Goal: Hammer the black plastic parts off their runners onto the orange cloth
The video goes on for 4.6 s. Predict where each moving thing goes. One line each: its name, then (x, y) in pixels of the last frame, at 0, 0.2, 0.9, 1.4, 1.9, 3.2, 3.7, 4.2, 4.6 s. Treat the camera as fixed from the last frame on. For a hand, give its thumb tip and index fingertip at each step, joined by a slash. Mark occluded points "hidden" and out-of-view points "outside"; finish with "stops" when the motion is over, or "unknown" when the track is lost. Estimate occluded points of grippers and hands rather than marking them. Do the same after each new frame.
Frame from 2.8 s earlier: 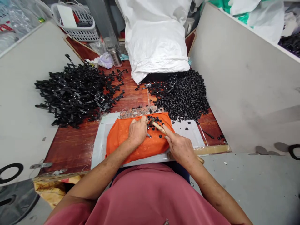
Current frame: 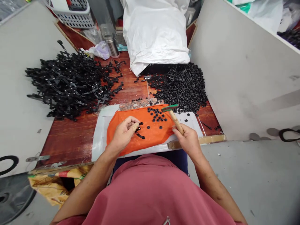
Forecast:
wooden-handled hammer with green head: (177, 123) (163, 126) (159, 129) (168, 142) (167, 141) (159, 138) (164, 138) (168, 139) (169, 138)
black plastic runner piece: (138, 131) (138, 130) (129, 138) (142, 137) (143, 138) (140, 136) (138, 133) (136, 127) (136, 117)
left hand: (139, 123)/(138, 124) (139, 122)/(136, 124) (129, 131)/(128, 132) (141, 131)/(141, 133) (142, 132)/(142, 133) (138, 131)/(140, 129) (135, 139)/(145, 137) (133, 131)/(136, 132) (136, 117)/(139, 120)
right hand: (173, 129)/(171, 129) (165, 129)/(162, 128) (158, 136)/(156, 127) (172, 149)/(169, 138) (172, 149)/(169, 139) (164, 144)/(159, 133) (170, 145)/(164, 134) (172, 145)/(168, 134) (173, 145)/(169, 134)

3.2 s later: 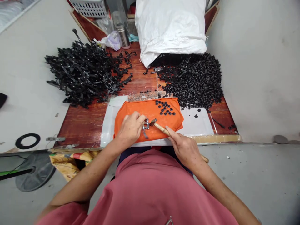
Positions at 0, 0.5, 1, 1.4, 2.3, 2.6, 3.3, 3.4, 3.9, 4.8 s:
wooden-handled hammer with green head: (165, 131) (171, 132) (174, 134) (175, 132) (174, 133) (174, 130) (166, 125) (163, 126) (162, 126) (177, 132)
black plastic runner piece: (146, 128) (144, 125) (142, 119) (143, 109) (150, 117) (150, 121) (156, 122) (155, 123) (149, 125) (150, 123)
left hand: (144, 123)/(147, 121) (142, 130)/(151, 129) (140, 122)/(143, 124) (143, 108)/(146, 111) (149, 114)/(149, 117) (150, 117)/(148, 118) (161, 124)/(162, 120) (159, 124)/(162, 124) (157, 126)/(157, 123) (150, 118)/(147, 126)
right hand: (171, 137)/(166, 126) (176, 139)/(171, 128) (179, 140)/(175, 128) (180, 140)/(176, 128) (178, 139)/(175, 129) (178, 139)/(173, 129) (159, 132)/(158, 125) (158, 133)/(157, 124) (159, 134)/(157, 131) (180, 140)/(177, 130)

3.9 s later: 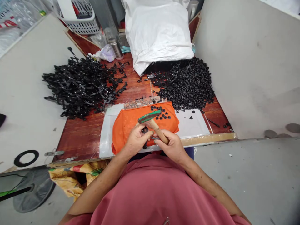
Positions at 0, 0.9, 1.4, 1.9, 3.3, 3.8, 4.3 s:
wooden-handled hammer with green head: (158, 131) (174, 136) (174, 132) (172, 125) (188, 131) (186, 131) (187, 134)
left hand: (153, 131)/(153, 129) (147, 124)/(144, 132) (147, 125)/(145, 130) (148, 126)/(146, 130) (91, 72)/(84, 65) (150, 86)/(153, 86) (164, 83)/(164, 83)
right hand: (156, 140)/(154, 136) (177, 143)/(174, 133) (178, 141)/(175, 128) (176, 136)/(171, 121) (191, 138)/(188, 127) (190, 138)/(186, 128) (189, 139)/(185, 130)

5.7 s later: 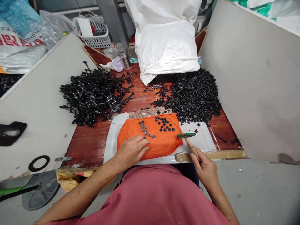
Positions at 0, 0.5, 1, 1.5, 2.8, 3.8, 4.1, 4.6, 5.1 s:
wooden-handled hammer with green head: (193, 148) (193, 149) (192, 149) (191, 148) (172, 135) (178, 145) (178, 145) (177, 130) (173, 132)
black plastic runner piece: (145, 131) (151, 133) (154, 135) (155, 136) (157, 135) (157, 124) (157, 123) (157, 125) (152, 133)
left hand: (144, 142)/(147, 140) (150, 135)/(149, 136) (157, 129)/(155, 134) (158, 131)/(155, 134) (157, 133)/(158, 130) (157, 125)/(154, 129) (157, 125)/(154, 128) (157, 126)/(154, 127) (153, 124)/(155, 123)
right hand: (191, 154)/(191, 146) (191, 154)/(190, 146) (191, 154)/(189, 146) (191, 154)/(189, 145) (177, 143)/(173, 131) (183, 153)/(179, 141) (183, 153)/(179, 141) (180, 138)/(177, 125) (178, 140)/(173, 127)

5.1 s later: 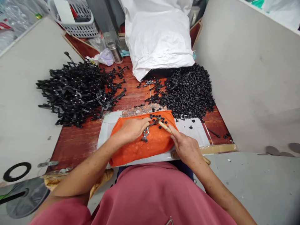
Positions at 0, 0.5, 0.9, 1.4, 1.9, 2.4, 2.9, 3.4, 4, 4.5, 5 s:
wooden-handled hammer with green head: (168, 129) (171, 130) (174, 133) (173, 132) (165, 123) (164, 122) (164, 122) (166, 121) (171, 132) (161, 123) (162, 120)
black plastic runner piece: (147, 132) (147, 136) (144, 116) (143, 120) (131, 131) (133, 134) (135, 131) (141, 127) (144, 128) stops
left hand: (147, 123)/(150, 121) (144, 134)/(144, 138) (142, 119)/(146, 109) (144, 115)/(147, 114) (134, 121)/(135, 121) (133, 125)/(134, 125) (136, 124)/(137, 123) (141, 116)/(140, 120) (144, 117)/(144, 119) (143, 117)/(143, 118) (143, 116)/(143, 116)
right hand: (173, 137)/(168, 125) (176, 136)/(172, 123) (180, 140)/(175, 128) (176, 138)/(172, 126) (166, 126)/(163, 117) (165, 127)/(162, 117) (165, 126)/(163, 117) (169, 126)/(166, 117) (176, 139)/(171, 127) (164, 130)/(161, 118) (165, 128)/(162, 115)

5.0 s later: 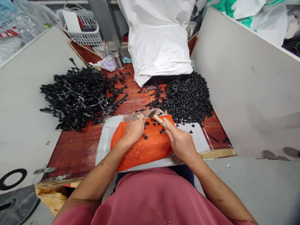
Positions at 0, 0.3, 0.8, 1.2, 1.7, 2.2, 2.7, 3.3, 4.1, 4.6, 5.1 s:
wooden-handled hammer with green head: (164, 125) (162, 126) (186, 136) (187, 140) (186, 140) (185, 139) (185, 140) (186, 140) (173, 136) (186, 140) (184, 140)
black plastic runner piece: hidden hidden hidden hidden (156, 95) (141, 131) (145, 133) (146, 128) (159, 139) (151, 127) (153, 126)
left hand: (144, 120)/(144, 121) (144, 121)/(143, 121) (79, 72)/(75, 72) (153, 100)/(154, 99) (156, 96)/(155, 95) (141, 126)/(137, 127) (146, 137)/(145, 131) (142, 128)/(142, 130) (161, 139)/(160, 138) (151, 119)/(149, 123) (152, 120)/(150, 124)
right hand: (167, 132)/(163, 120) (163, 134)/(160, 122) (189, 143)/(186, 132) (189, 146)/(186, 137) (189, 146)/(185, 137) (187, 146)/(184, 138) (187, 146)/(184, 138) (188, 147)/(185, 139) (166, 143)/(164, 144) (184, 146)/(182, 137) (182, 146)/(180, 138)

